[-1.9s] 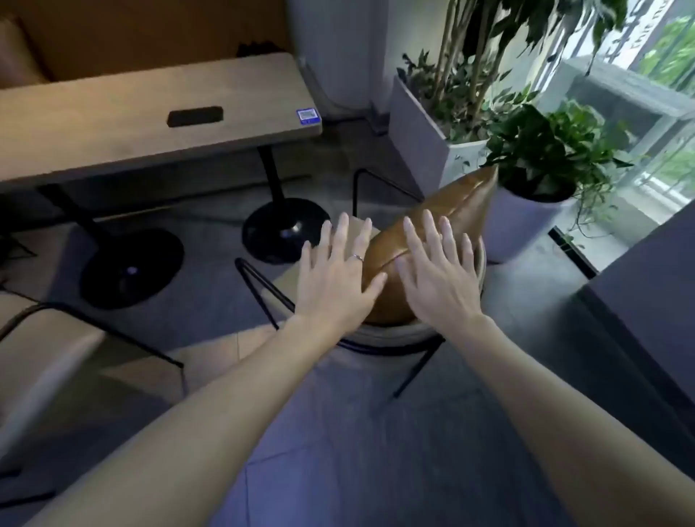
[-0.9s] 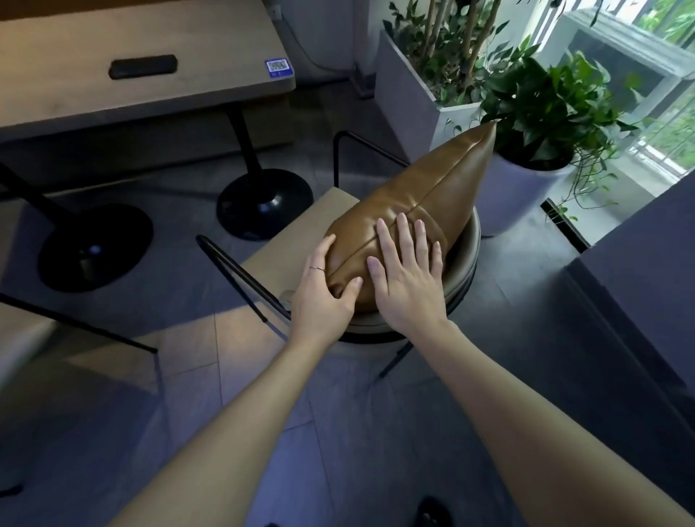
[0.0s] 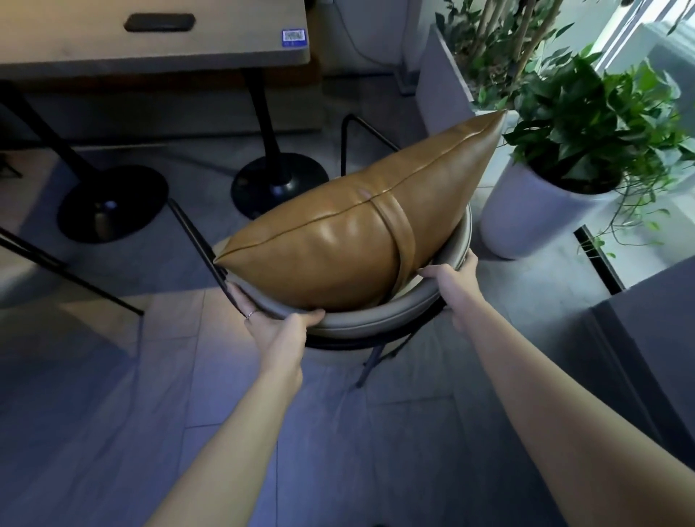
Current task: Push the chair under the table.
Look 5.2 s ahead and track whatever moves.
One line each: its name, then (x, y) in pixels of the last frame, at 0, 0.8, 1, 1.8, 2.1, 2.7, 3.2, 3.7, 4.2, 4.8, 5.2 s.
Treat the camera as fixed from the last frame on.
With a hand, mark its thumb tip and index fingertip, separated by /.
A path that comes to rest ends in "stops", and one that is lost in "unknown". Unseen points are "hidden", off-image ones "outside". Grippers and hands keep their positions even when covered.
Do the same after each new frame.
grey armchair with brown cushion: (342, 266) (295, 264) (270, 264) (200, 244) (198, 244) (184, 231) (176, 220) (176, 209) (180, 175) (190, 157) (212, 167)
left hand: (323, 310)/(244, 275) (247, 293)/(214, 258) (213, 290)/(189, 256) (134, 263)/(120, 234) (137, 264)/(127, 237) (117, 236)/(104, 204) (118, 219)/(87, 192) (119, 177)/(110, 195) (119, 136)/(105, 152) (121, 108)/(56, 103) (242, 97)/(216, 40)
right hand: (421, 271)/(459, 246) (359, 275)/(391, 267) (330, 276)/(366, 270) (244, 255)/(292, 254) (242, 253)/(293, 253) (220, 235)/(276, 239) (222, 221)/(274, 225) (230, 217)/(269, 213) (221, 188)/(268, 188) (224, 172)/(276, 173) (245, 161)/(297, 157)

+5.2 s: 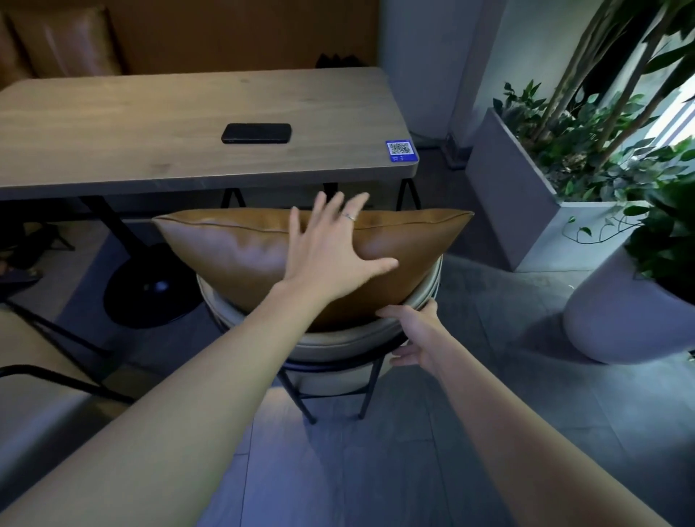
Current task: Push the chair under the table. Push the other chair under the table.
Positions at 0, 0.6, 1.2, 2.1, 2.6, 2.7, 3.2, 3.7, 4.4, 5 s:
grey armchair with brown cushion: (324, 310) (313, 317) (309, 319) (309, 322) (307, 322) (306, 323) (312, 323) (294, 318) stops
left hand: (397, 257)/(362, 186) (423, 263)/(394, 207) (424, 268)/(394, 211) (419, 269)/(393, 213) (417, 272)/(392, 214) (417, 271)/(391, 213) (377, 264)/(362, 207) outside unknown
right hand: (374, 313)/(421, 295) (378, 314)/(429, 297) (378, 322)/(430, 303) (387, 317)/(434, 305) (384, 319)/(433, 306) (384, 317)/(436, 305) (405, 303)/(418, 303) outside unknown

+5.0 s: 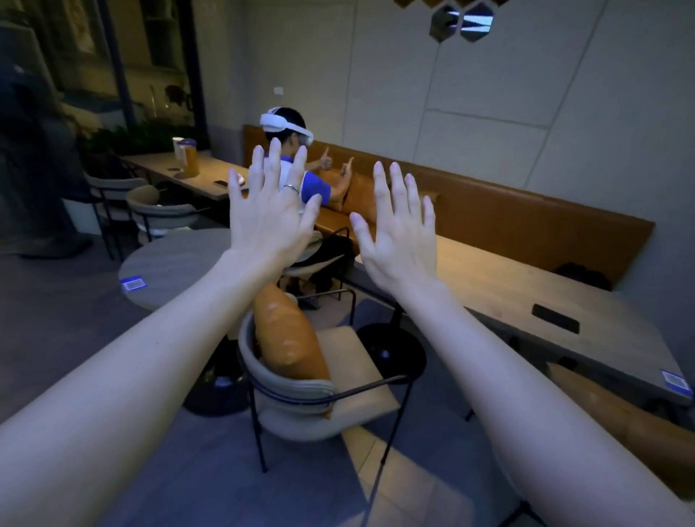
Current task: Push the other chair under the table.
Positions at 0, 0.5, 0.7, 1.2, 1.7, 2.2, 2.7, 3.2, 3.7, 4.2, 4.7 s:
grey armchair with brown cushion: (315, 375) (315, 375) (315, 375) (315, 375) (329, 400) (334, 404) (336, 406) (350, 405) (363, 399) (381, 385) (386, 375)
left hand: (316, 193)/(298, 146) (287, 243)/(279, 220) (287, 261)/(282, 241) (282, 303)/(277, 285) (265, 303)/(249, 296) (269, 295)/(264, 303) (270, 296)/(268, 304) (284, 302)/(276, 305) (302, 301)/(295, 305) (324, 295)/(315, 303) (331, 295)/(320, 298)
right hand: (358, 212)/(383, 166) (298, 243)/(315, 222) (292, 260)/(309, 244) (278, 316)/(302, 314) (275, 348)/(302, 341) (272, 369)/(302, 396) (267, 362)/(295, 392) (296, 371)/(326, 392) (331, 369)/(343, 372) (355, 352)/(365, 358) (362, 344)/(385, 350)

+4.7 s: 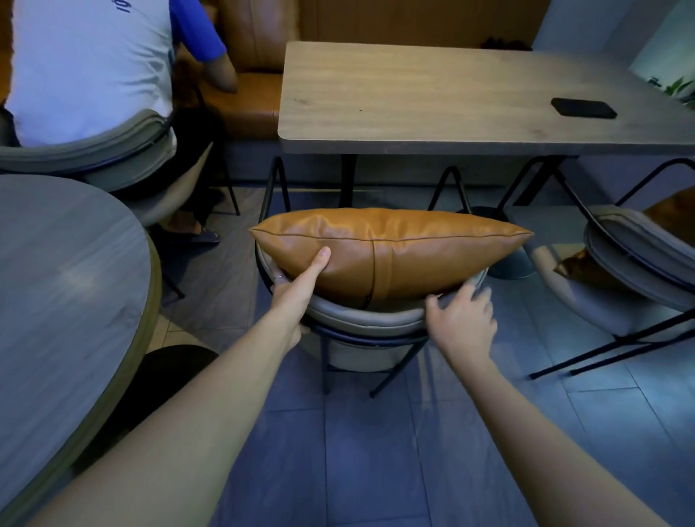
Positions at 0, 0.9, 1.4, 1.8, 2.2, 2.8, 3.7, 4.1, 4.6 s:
grey armchair with brown cushion: (375, 283) (378, 286) (386, 292) (386, 293) (393, 297) (397, 287) (399, 288) (407, 291) (413, 288)
left hand: (330, 247)/(285, 257) (294, 294)/(275, 250) (312, 309)/(305, 274) (309, 309)/(305, 281) (317, 312)/(312, 285) (334, 295)/(317, 278) (330, 293)/(308, 280) (302, 261)/(274, 259) (311, 268)/(299, 271)
right hand: (430, 300)/(468, 287) (330, 332)/(341, 299) (358, 344)/(357, 309) (376, 350)/(358, 319) (382, 350)/(366, 318) (358, 326)/(371, 300) (363, 331)/(372, 311) (324, 304)/(319, 280) (325, 303)/(322, 286)

